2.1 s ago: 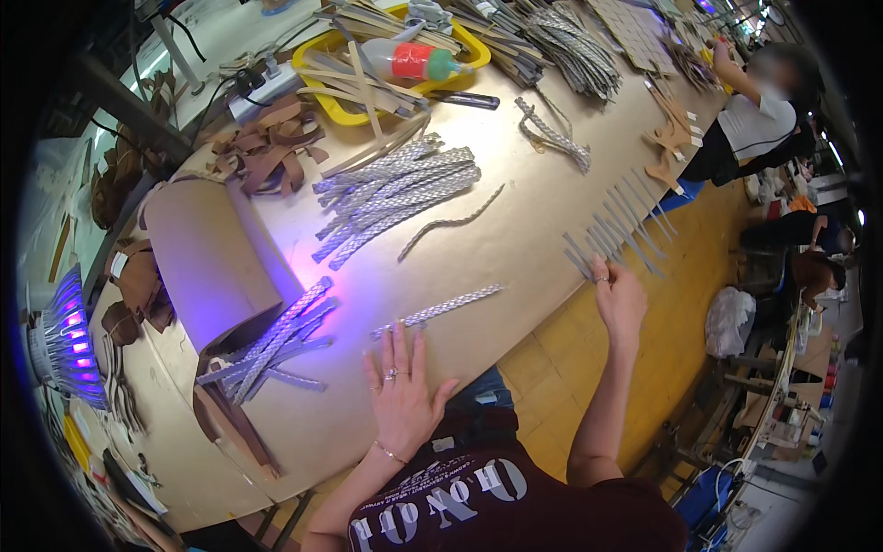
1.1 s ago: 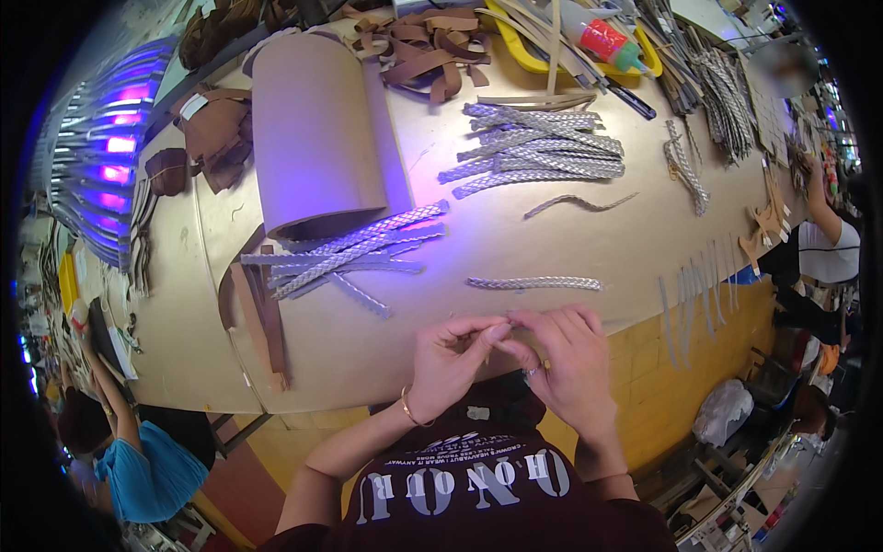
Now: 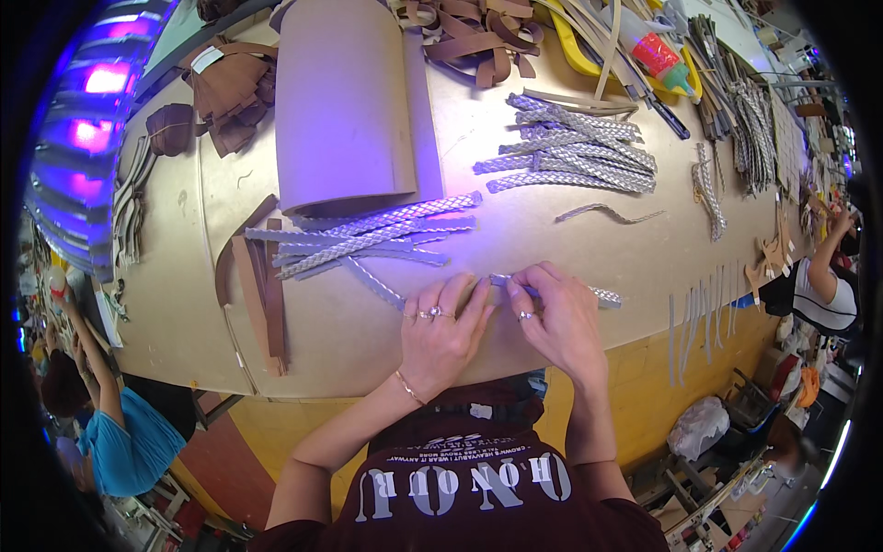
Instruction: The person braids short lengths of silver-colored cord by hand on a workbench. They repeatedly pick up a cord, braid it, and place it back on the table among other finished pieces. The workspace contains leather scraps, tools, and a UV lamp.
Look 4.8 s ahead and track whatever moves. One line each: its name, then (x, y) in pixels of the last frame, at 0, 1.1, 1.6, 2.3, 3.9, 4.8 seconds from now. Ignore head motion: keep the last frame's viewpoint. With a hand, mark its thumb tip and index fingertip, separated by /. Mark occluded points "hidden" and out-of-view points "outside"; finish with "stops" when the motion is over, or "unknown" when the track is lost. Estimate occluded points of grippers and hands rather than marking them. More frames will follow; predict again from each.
silver braided cord: (549, 286) (546, 286) (546, 288) (537, 286) (496, 277) (492, 283)
thin gray strip: (549, 293) (549, 289) (546, 293) (536, 290) (499, 282) (495, 287)
left hand: (482, 308)/(485, 280) (484, 314)/(490, 277) (478, 315)/(486, 277) (516, 331)/(505, 277) (500, 337)/(472, 274) (503, 342)/(486, 282)
right hand: (515, 285)/(521, 286) (529, 282)/(536, 282) (529, 288)/(538, 290) (558, 291)/(565, 296) (540, 285)/(547, 290) (539, 289)/(547, 292)

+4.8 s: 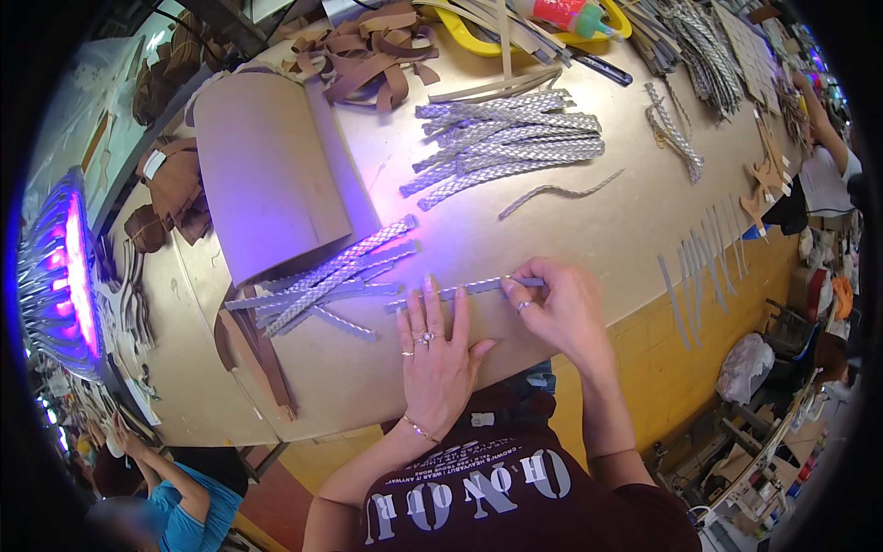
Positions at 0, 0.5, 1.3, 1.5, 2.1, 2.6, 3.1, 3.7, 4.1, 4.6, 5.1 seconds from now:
silver braided cord: (465, 287) (462, 282) (459, 286) (458, 285) (461, 283) (463, 278) (473, 291) (345, 284) stops
silver braided cord: hidden hidden hidden hidden hidden hidden hidden hidden (504, 161) (505, 222) (518, 268)
silver braided cord: hidden hidden hidden hidden hidden hidden hidden hidden hidden (544, 182) (561, 171)
left hand: (490, 342)/(457, 288) (516, 332)/(486, 276) (521, 336)/(490, 276) (524, 337)/(498, 275) (524, 332)/(513, 272) (507, 329)/(498, 278) (463, 313)/(476, 276) (462, 351)/(461, 323) (490, 347)/(489, 321) (492, 366)/(497, 343) (494, 342)/(462, 289)
right hand: (509, 284)/(521, 283) (512, 278)/(529, 275) (537, 268)/(545, 278) (536, 272)/(545, 277) (543, 273)/(550, 266) (562, 289)/(538, 264) outside unknown

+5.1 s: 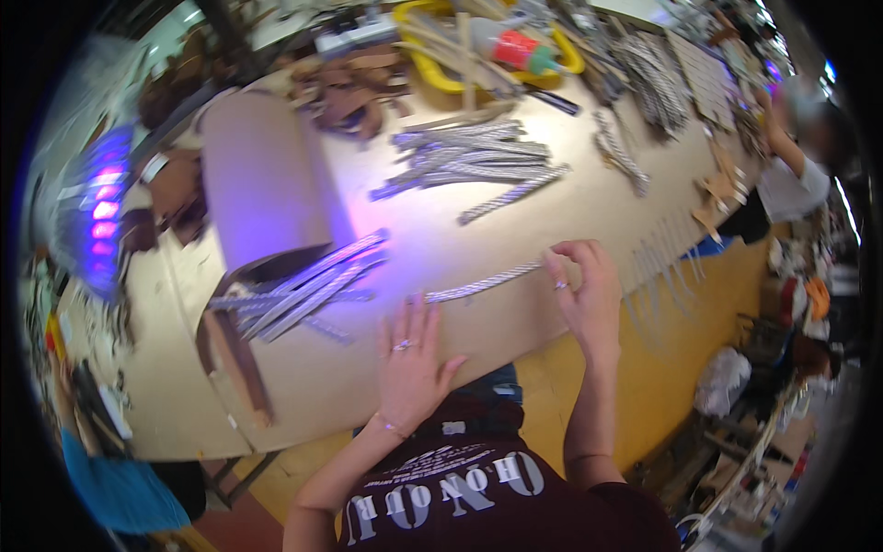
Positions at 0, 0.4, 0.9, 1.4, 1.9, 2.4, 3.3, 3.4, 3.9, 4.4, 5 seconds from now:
silver braided cord: (480, 286) (474, 287) (471, 288) (471, 288) (473, 285) (473, 285) (474, 287) (473, 287) (475, 287) (469, 290) (464, 294)
thin gray strip: hidden (624, 293) (502, 351) (504, 335) (485, 304) (485, 302) (483, 298) (483, 298) (482, 300) (471, 298) (465, 299)
left hand: (461, 356)/(428, 306) (450, 358)/(425, 312) (448, 364)/(446, 344) (437, 347)/(435, 332) (425, 334)/(412, 304) (425, 336)/(412, 304) (428, 333)/(416, 301) (429, 332)/(416, 300) (433, 337)/(417, 302) (453, 343)/(430, 300) (458, 344)/(443, 301)
right hand: (550, 259)/(560, 251) (625, 286)/(628, 291) (493, 358)/(495, 334) (456, 345)/(464, 329) (440, 301)/(449, 301) (438, 299)/(447, 298) (451, 295)/(461, 298) (451, 296)/(459, 296) (448, 298)/(459, 298) (468, 291)/(486, 286) (475, 290)/(489, 286)

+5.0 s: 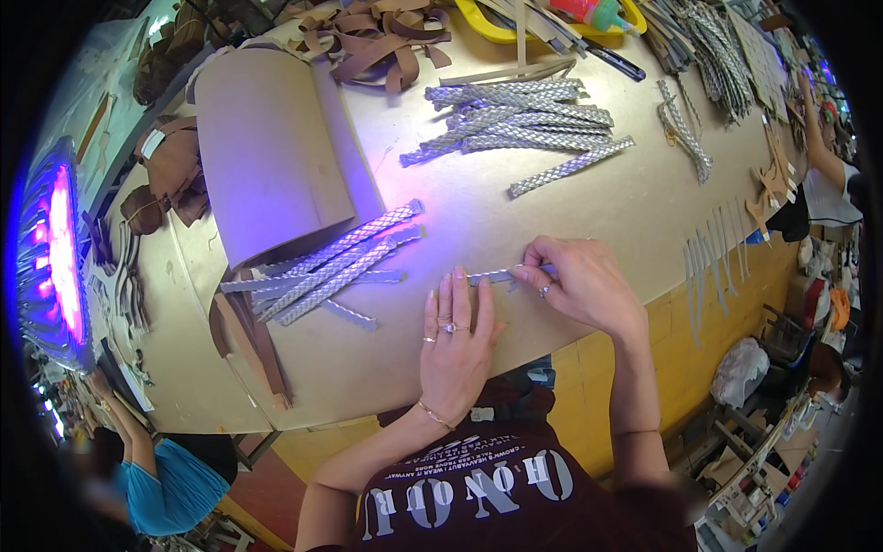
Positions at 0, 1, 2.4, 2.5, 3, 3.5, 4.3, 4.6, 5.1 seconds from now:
silver braided cord: (505, 273) (490, 280) (491, 279) (492, 279) (491, 278) (488, 281) (485, 283) (485, 282) (492, 280)
thin gray strip: (506, 279) (492, 285) (492, 283) (492, 283) (490, 282) (488, 284) (483, 286) (483, 285) (490, 284)
left hand: (494, 325)/(481, 280) (500, 337)/(466, 285) (514, 329)/(490, 280) (512, 330)/(488, 280) (516, 329)/(493, 279) (537, 324)/(513, 273) (542, 325)/(522, 273) (546, 321)/(528, 270) unknown
right hand: (519, 271)/(534, 266) (504, 285)/(519, 279) (537, 279)/(550, 280) (541, 277)/(551, 278) (542, 271)/(549, 273) (540, 270)/(549, 272) (555, 260)/(563, 266) (554, 261)/(563, 267) (563, 258)/(570, 267)

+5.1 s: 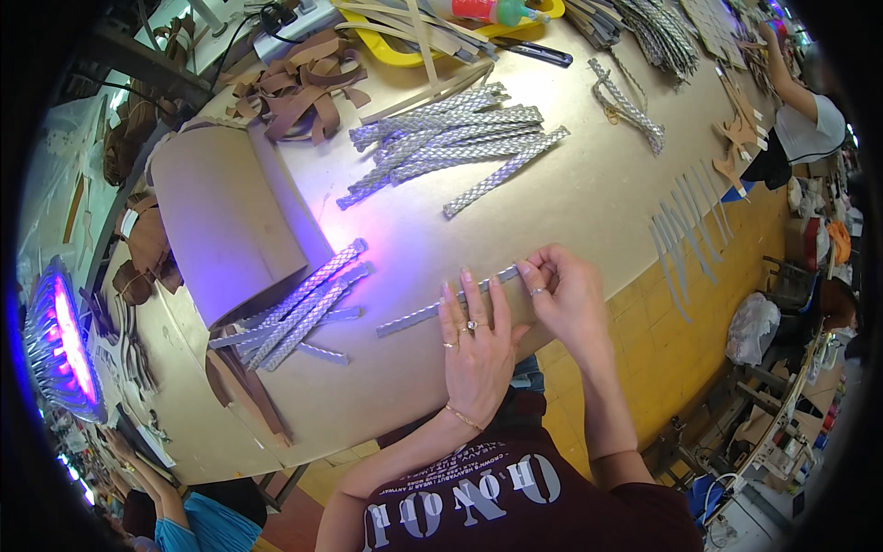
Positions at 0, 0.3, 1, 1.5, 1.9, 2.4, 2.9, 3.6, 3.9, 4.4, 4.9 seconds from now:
silver braided cord: (453, 298) (452, 295) (448, 294) (452, 291) (413, 313) hidden hidden hidden hidden hidden hidden
thin gray strip: (453, 302) (452, 299) (449, 296) (451, 289) (412, 311) hidden hidden hidden hidden hidden hidden
silver braided cord: hidden hidden hidden hidden hidden hidden (487, 145) (471, 292) (474, 294) (471, 292) (482, 286)
right hand: (521, 264)/(531, 271) (525, 260)/(533, 267) (519, 286)/(522, 256) (481, 295)/(481, 268) (447, 311)/(445, 294) (485, 178)/(487, 159) (480, 137)/(477, 127) (523, 272)/(539, 265) (656, 249)/(664, 253) (662, 246)/(669, 249) (628, 209)/(622, 203)

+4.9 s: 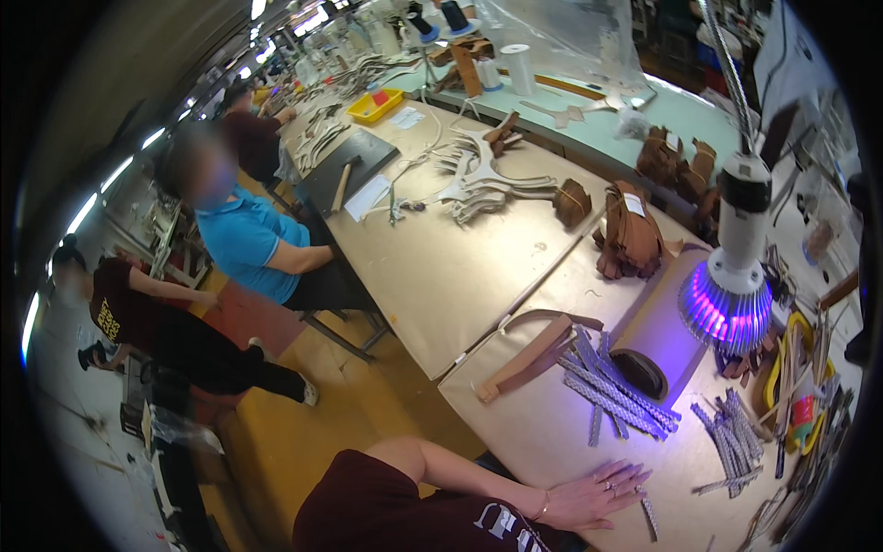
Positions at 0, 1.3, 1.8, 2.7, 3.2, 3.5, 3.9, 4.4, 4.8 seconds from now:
thin gray strip: hidden (638, 531) (652, 534) (639, 508) (636, 504) (635, 502) stops
left hand: (610, 527)/(643, 489) (621, 512)/(630, 501) (589, 499)/(615, 475) (588, 494)/(614, 468) (592, 492)/(618, 464) (592, 491)/(617, 462) (590, 490)/(617, 462) (590, 515)/(623, 479) (590, 515)/(623, 479)
right hand: outside (644, 516)/(643, 516) (642, 503)/(643, 505) (631, 474)/(630, 480) (635, 488)/(634, 495) (635, 491)/(633, 497) (634, 489)/(635, 494) (636, 499)/(634, 509) (640, 504)/(637, 515)

